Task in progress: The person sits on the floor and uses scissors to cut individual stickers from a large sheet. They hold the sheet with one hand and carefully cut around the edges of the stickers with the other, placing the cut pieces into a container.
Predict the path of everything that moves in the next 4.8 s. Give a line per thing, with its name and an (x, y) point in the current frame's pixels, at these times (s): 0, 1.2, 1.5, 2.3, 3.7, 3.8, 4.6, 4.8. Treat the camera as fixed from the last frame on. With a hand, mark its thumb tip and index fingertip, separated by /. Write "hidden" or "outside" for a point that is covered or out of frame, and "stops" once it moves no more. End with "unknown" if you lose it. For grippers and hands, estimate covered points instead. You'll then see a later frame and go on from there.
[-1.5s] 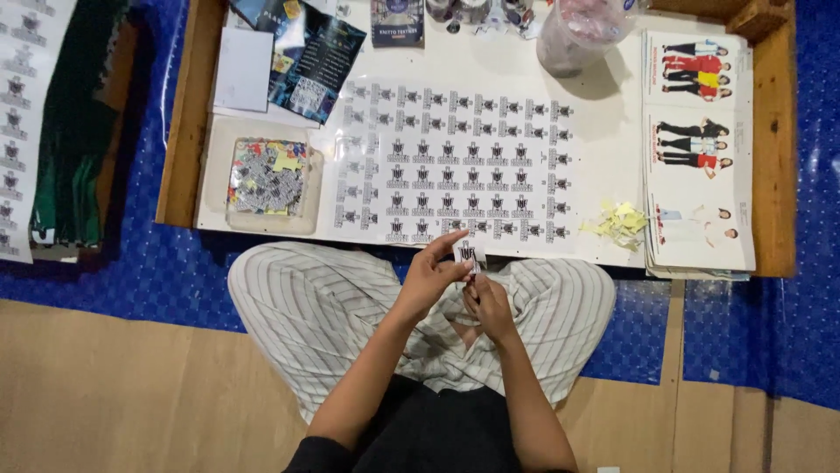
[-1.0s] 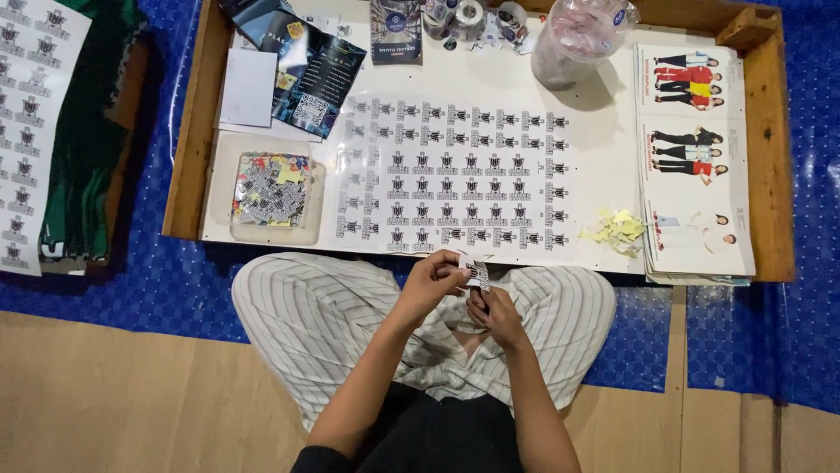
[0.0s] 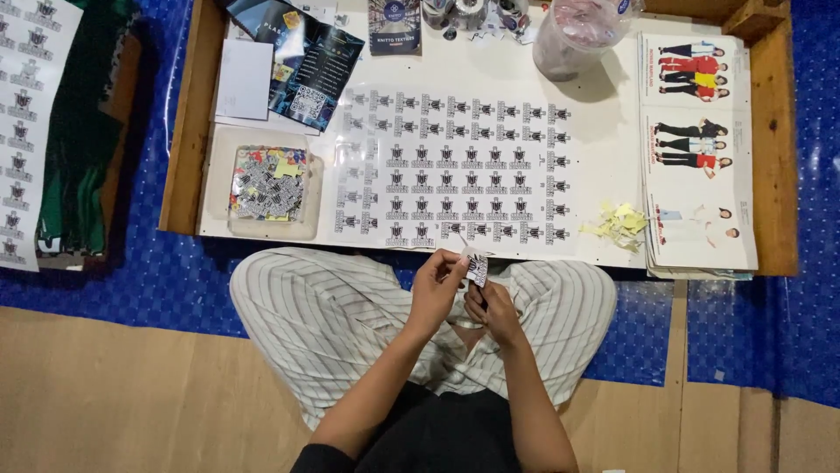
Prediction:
small black scissors: (479, 294) (478, 289) (505, 254) (600, 232) (621, 278) (634, 296) outside outside
small black-and-white logo sticker: (475, 268) (476, 263) (466, 269) (453, 280) (436, 267) (437, 273) (443, 287) (434, 288)
left hand: (465, 261)/(467, 266) (465, 261)/(463, 262) (458, 269)/(458, 268) (445, 277)/(438, 269) (428, 267)/(426, 249) (431, 272)/(427, 253) (440, 294)/(442, 270) (428, 285)/(432, 262)
right hand: (488, 275)/(481, 301) (484, 275)/(481, 298) (505, 261)/(493, 266) (586, 230)/(585, 235) (608, 271)/(602, 262) (622, 291)/(612, 277) outside/(763, 432) outside/(773, 460)

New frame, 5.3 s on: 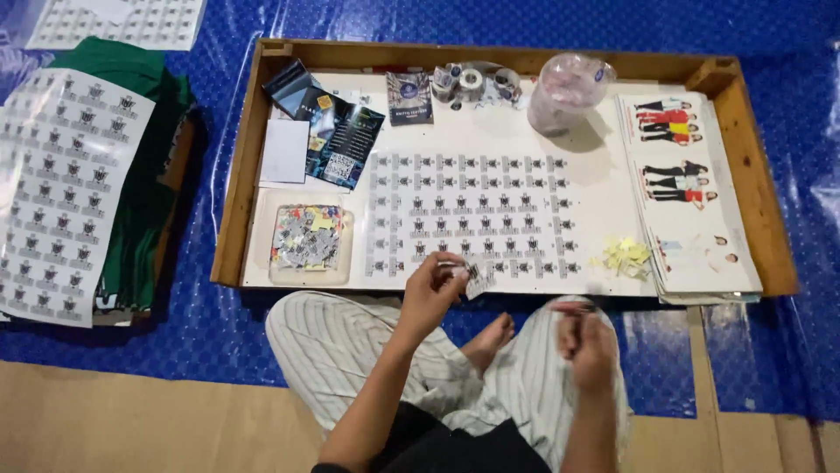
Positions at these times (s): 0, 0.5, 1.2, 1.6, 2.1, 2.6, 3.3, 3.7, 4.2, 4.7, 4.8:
small black scissors: (574, 309) (489, 304) (488, 304) (485, 309) (483, 309) (483, 309) (484, 307) (485, 300) (482, 285) stops
small black-and-white logo sticker: (474, 279) (475, 277) (469, 277) (476, 279) (476, 280) (477, 280) (478, 279) (479, 274) (476, 261) stops
left hand: (464, 278)/(462, 263) (464, 269)/(468, 257) (462, 265)/(462, 255) (468, 272)/(467, 261) (473, 274)/(465, 266) (474, 274)/(466, 266) (475, 273)/(469, 265) (476, 268)/(469, 259) (475, 254)/(467, 247) stops
right hand: (593, 315)/(556, 308) (497, 300)/(478, 316) (496, 290)/(478, 311) (489, 292)/(478, 314) (489, 293)/(481, 317) (488, 295)/(481, 319) (489, 292)/(484, 314) (490, 286)/(485, 308) (487, 272)/(482, 291) stops

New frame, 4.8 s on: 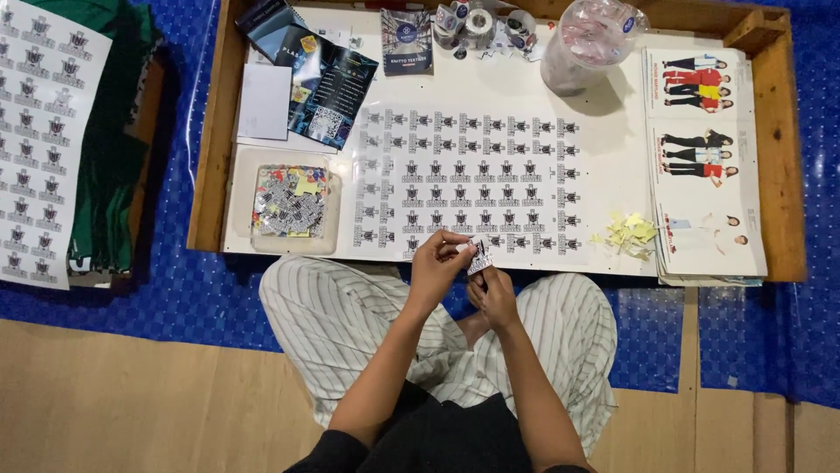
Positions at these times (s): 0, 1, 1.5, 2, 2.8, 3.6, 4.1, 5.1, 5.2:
left hand: (475, 249)/(467, 239) (463, 249)/(458, 230) (464, 268)/(467, 236) (465, 254)/(454, 236) (475, 255)/(467, 252) (478, 255)/(468, 251) (482, 257)/(473, 246) (471, 255)/(476, 241) (473, 253)/(476, 243)
right hand: (489, 261)/(481, 283) (488, 264)/(484, 289) (486, 264)/(481, 289) (484, 265)/(474, 293) (499, 270)/(479, 294) (514, 283)/(484, 292) (496, 269)/(482, 296) (492, 276)/(484, 303) (492, 276)/(483, 303)

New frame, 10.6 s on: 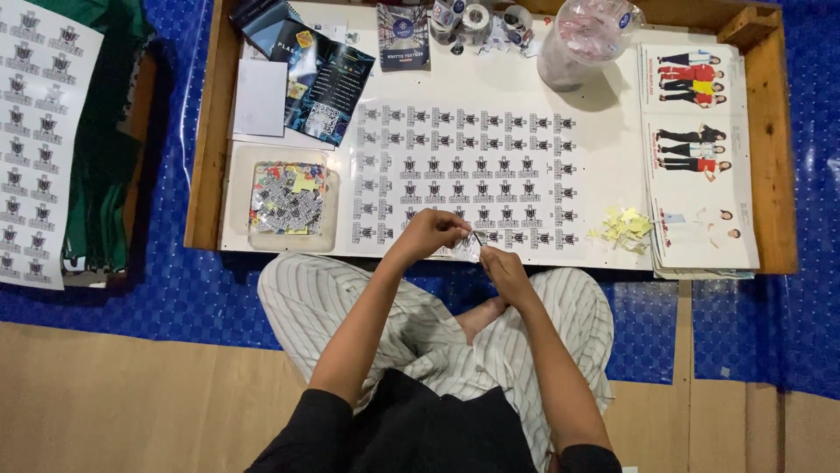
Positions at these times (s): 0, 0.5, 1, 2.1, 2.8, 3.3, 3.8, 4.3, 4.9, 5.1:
small black scissors: (480, 244) (491, 219) (455, 217) (555, 208) (554, 236) (497, 238) (484, 239) (466, 261) stops
small black-and-white logo sticker: (466, 246) (420, 230) (404, 219) (421, 227) (444, 248) (456, 243) (449, 244) (445, 248) stops
left hand: (463, 236)/(468, 230) (411, 210)/(413, 206) (390, 209)/(392, 204) (413, 219)/(415, 216) (451, 237)/(443, 236) (453, 246)/(451, 227) (445, 240)/(454, 236) (458, 247)/(451, 231) (463, 251)/(455, 237) (462, 252)/(455, 237)
right hand: (486, 248)/(488, 275) (489, 226)/(483, 240) (444, 225)/(456, 222) (545, 211)/(547, 217) (536, 231)/(542, 237) (473, 242)/(486, 248) (477, 244)/(475, 262) (476, 255)/(461, 279) (477, 256)/(467, 282) (477, 258)/(467, 284)

